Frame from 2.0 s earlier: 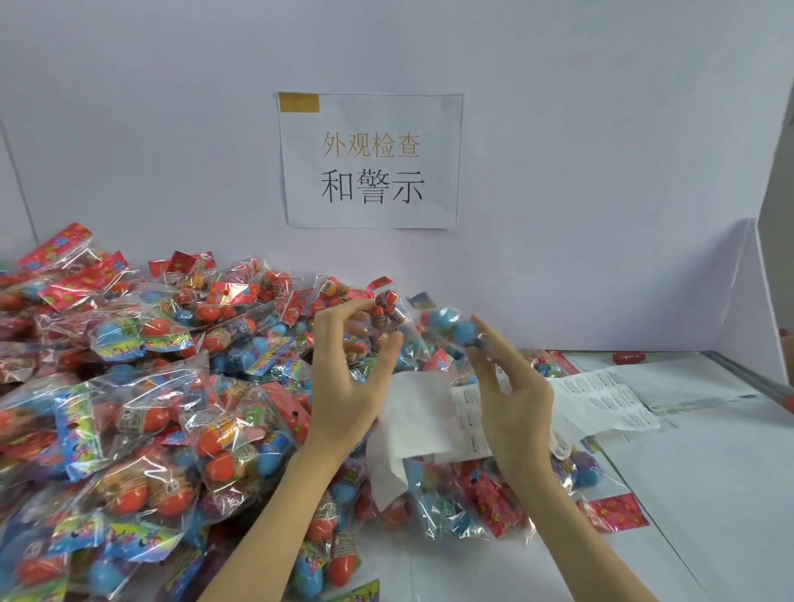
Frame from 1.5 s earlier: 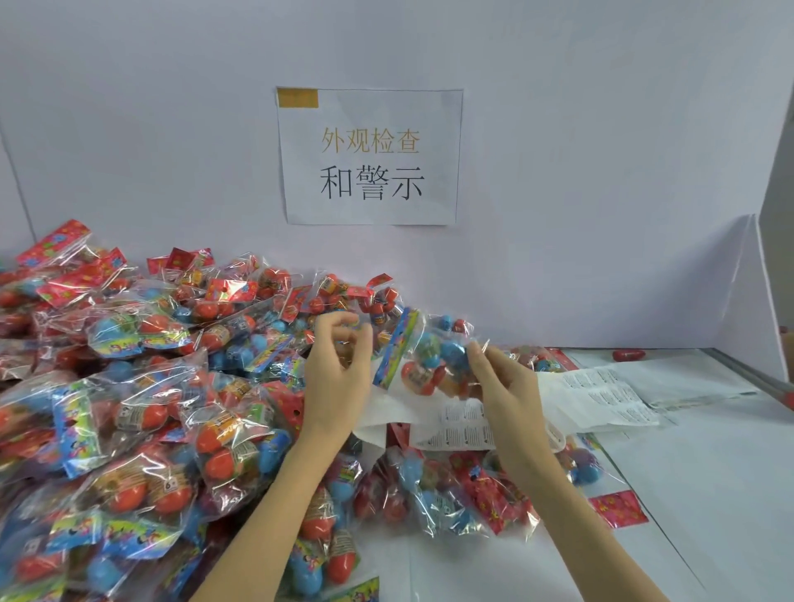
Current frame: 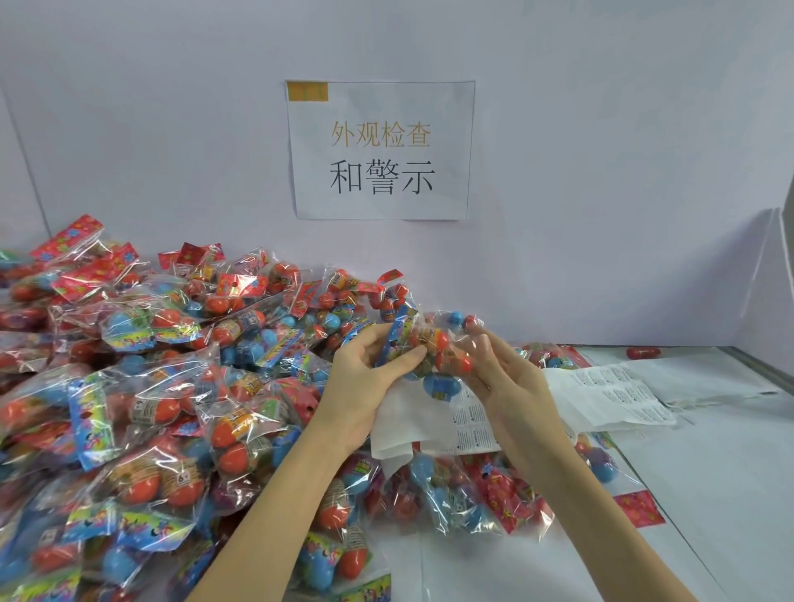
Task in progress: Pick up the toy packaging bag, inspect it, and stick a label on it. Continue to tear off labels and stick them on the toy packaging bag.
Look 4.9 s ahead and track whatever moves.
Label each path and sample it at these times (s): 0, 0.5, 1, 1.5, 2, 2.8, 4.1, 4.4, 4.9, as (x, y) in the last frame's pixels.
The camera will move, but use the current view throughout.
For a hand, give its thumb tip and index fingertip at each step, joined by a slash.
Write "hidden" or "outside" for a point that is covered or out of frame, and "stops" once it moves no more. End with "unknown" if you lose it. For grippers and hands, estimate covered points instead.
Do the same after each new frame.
clear bag of red and blue toy eggs with blue header: (428, 348) (424, 356) (433, 394) (426, 349) (425, 349) (424, 352) (396, 326) (403, 313) (386, 312)
long white label sheet: (471, 420) (471, 420) (471, 420) (471, 420) (471, 420) (471, 420) (535, 402) (498, 411) (471, 402)
left hand: (428, 351)/(416, 327) (389, 324)/(395, 327) (417, 337)/(421, 348) (395, 313)/(401, 308) (387, 323)/(402, 333) (387, 320)/(401, 338) (421, 341)/(432, 349) (438, 344)/(428, 359) (455, 367)/(416, 335)
right hand: (479, 340)/(463, 326) (460, 350)/(443, 345) (463, 350)/(433, 379) (461, 351)/(440, 338) (444, 362)/(450, 325) (439, 364)/(424, 378) (432, 405)/(434, 399) (460, 369)/(457, 361) (473, 360)/(468, 346)

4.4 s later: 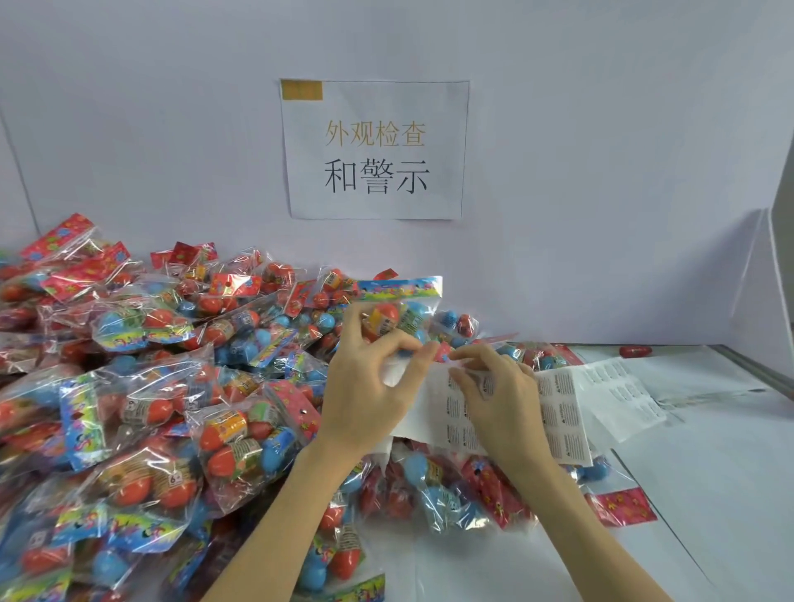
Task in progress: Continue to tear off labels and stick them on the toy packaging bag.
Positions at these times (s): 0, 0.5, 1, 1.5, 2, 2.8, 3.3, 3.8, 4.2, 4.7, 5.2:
clear bag of red and blue toy eggs with blue header: (397, 313) (381, 312) (379, 313) (406, 332) (408, 333) (389, 328) (400, 340) (400, 342) (401, 342) (401, 344) (370, 315)
long white label sheet: (490, 410) (465, 401) (468, 400) (469, 404) (471, 410) (463, 424) (460, 428) (457, 427) (456, 425) (457, 426) (470, 409)
left hand: (432, 343)/(422, 358) (449, 366)/(411, 334) (445, 362)/(416, 341) (435, 362)/(426, 375) (446, 367)/(431, 380) (428, 358)/(431, 351) (421, 359)/(418, 391) (420, 361)/(417, 394) (418, 360)/(412, 394) (419, 361)/(412, 394) (397, 332)/(407, 328)
right hand: (454, 368)/(451, 360) (467, 359)/(462, 345) (479, 355)/(469, 346) (471, 357)/(462, 344) (468, 358)/(465, 352) (442, 376)/(436, 365) (443, 380)/(431, 366) (439, 381)/(432, 362) (439, 380)/(430, 362) (439, 383)/(434, 375) (483, 341)/(478, 332)

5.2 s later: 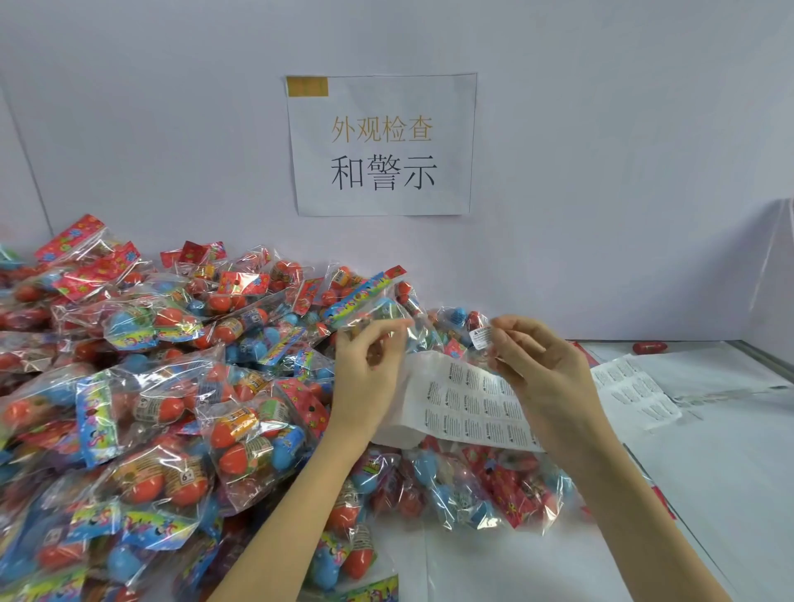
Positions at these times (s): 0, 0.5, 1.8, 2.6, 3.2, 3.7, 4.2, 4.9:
clear bag of red and blue toy eggs with blue header: (378, 313) (417, 326) (413, 332) (424, 357) (419, 323) stops
left hand: (406, 330)/(416, 325) (427, 352)/(422, 295) (415, 341)/(420, 303) (458, 361)/(448, 351) (409, 340)/(406, 326) (423, 345)/(411, 332) (433, 347)/(422, 334) (445, 352)/(428, 326)
right hand: (494, 338)/(489, 329) (469, 343)/(477, 317) (494, 337)/(489, 318) (487, 336)/(475, 316) (506, 323)/(500, 321) (467, 347)/(460, 346) (460, 350)/(455, 349) (466, 341)/(467, 337)

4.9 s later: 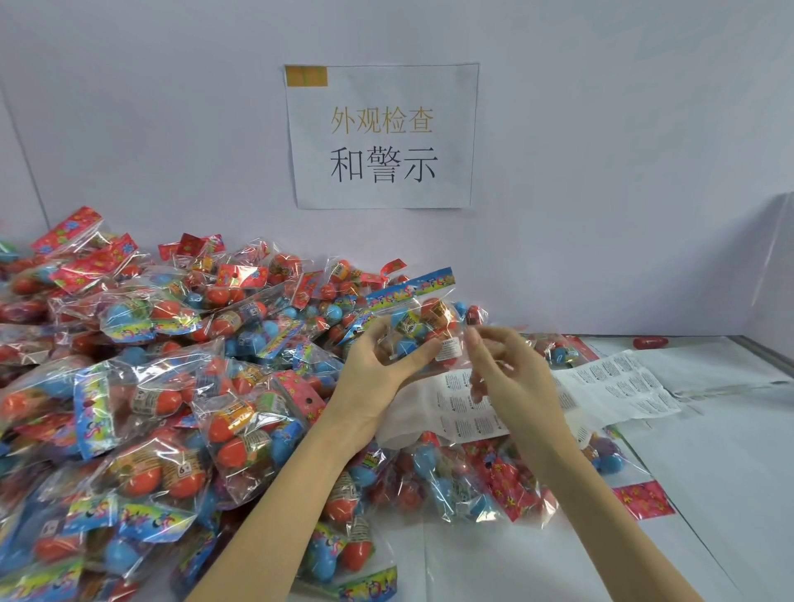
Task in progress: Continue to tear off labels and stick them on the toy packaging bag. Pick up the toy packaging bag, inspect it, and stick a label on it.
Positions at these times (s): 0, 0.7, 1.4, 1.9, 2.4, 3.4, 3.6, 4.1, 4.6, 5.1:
clear bag of red and blue toy eggs with blue header: (419, 320) (437, 324) (457, 352) (442, 354) hidden hidden hidden hidden hidden hidden
clear bag of red and blue toy eggs with blue header: hidden hidden hidden hidden hidden (390, 320) (403, 331) (442, 342) (450, 372) (429, 352)
left hand: (445, 345)/(427, 319) (429, 325)/(423, 316) (443, 335)/(441, 334) (405, 314)/(414, 319) (398, 378)/(379, 358) (392, 315)/(369, 280) (398, 305)/(397, 281) (435, 333)/(425, 307) (423, 336)/(437, 333) (393, 322)/(406, 318)
right hand: (466, 334)/(467, 330) (464, 343)/(457, 352) (472, 329)/(469, 318) (454, 348)/(443, 357) (575, 305)/(521, 281) (473, 345)/(446, 331) (447, 361)/(427, 341) (454, 344)/(451, 339) (479, 331)/(465, 341) (484, 345)/(469, 346)

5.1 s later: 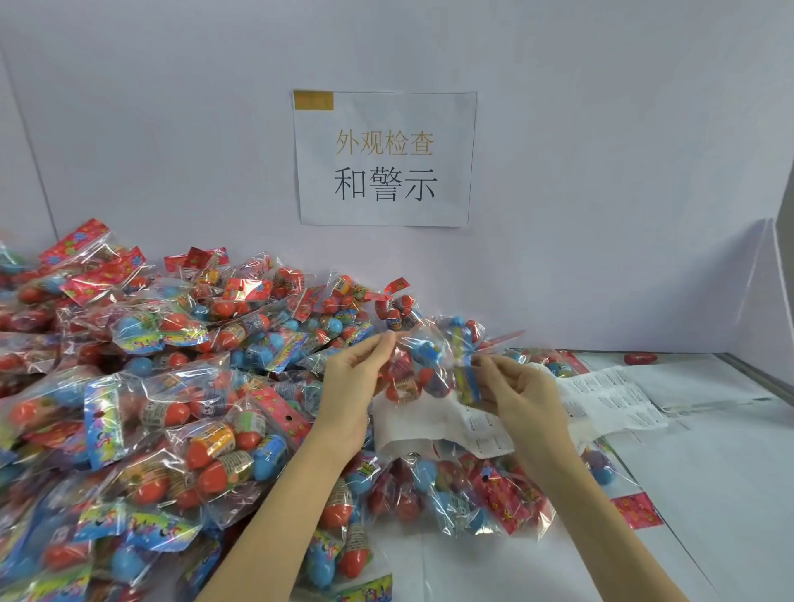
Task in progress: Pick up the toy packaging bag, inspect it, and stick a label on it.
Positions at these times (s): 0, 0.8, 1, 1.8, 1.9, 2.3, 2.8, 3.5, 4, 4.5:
clear bag of red and blue toy eggs with blue header: (428, 366) (433, 384) (428, 354) (433, 383) (432, 376) (416, 345) (436, 371) (437, 347) (422, 340) (417, 344)
left hand: (394, 336)/(407, 333) (412, 347)/(417, 358) (402, 345)/(410, 347) (406, 333)/(401, 371) (400, 331)/(403, 344) (396, 334)/(382, 316) (403, 338)/(411, 346) (402, 329)/(384, 327) (422, 352)/(420, 350) (445, 370)/(435, 358)
right hand: (481, 360)/(466, 361) (469, 356)/(450, 361) (449, 363)/(442, 358) (471, 354)/(442, 377) (478, 356)/(452, 370) (462, 390)/(443, 358) (473, 352)/(451, 363) (454, 366)/(455, 360) (445, 382)/(433, 350) (493, 382)/(471, 352)

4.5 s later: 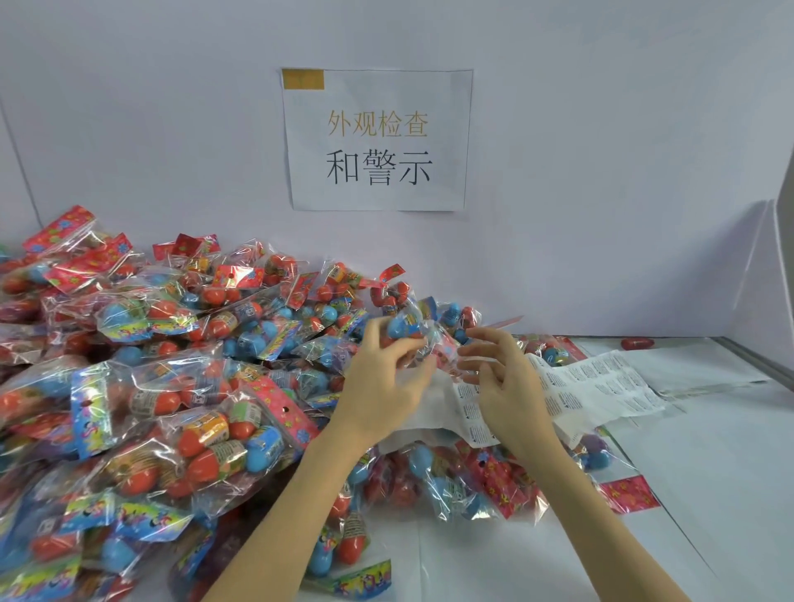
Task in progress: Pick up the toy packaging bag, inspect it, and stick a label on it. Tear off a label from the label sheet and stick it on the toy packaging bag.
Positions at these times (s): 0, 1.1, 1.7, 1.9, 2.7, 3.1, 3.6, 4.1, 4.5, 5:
clear bag of red and blue toy eggs with blue header: (412, 330) (428, 330) (449, 330) (430, 321) (437, 346) (431, 344) (425, 340) (422, 340) (386, 309) (421, 316)
long white label sheet: (471, 410) (474, 373) (485, 388) (483, 384) (478, 397) (473, 390) (470, 389) (472, 397) (477, 397) (469, 419)
left hand: (441, 355)/(431, 344) (473, 426)/(444, 360) (429, 374)/(435, 371) (431, 370)/(421, 368) (459, 384)/(447, 388) (445, 375)/(442, 380) (439, 366)/(434, 379) (430, 362)/(442, 377) (391, 327)/(399, 296) (423, 337)/(394, 279)
right hand: (489, 368)/(468, 338) (485, 351)/(480, 332) (479, 353)/(483, 341) (483, 351)/(484, 338) (492, 361)/(470, 347) (454, 378)/(460, 357) (457, 367)/(450, 358) (458, 364)/(450, 360) (489, 331)/(487, 313) (457, 345)/(477, 302)

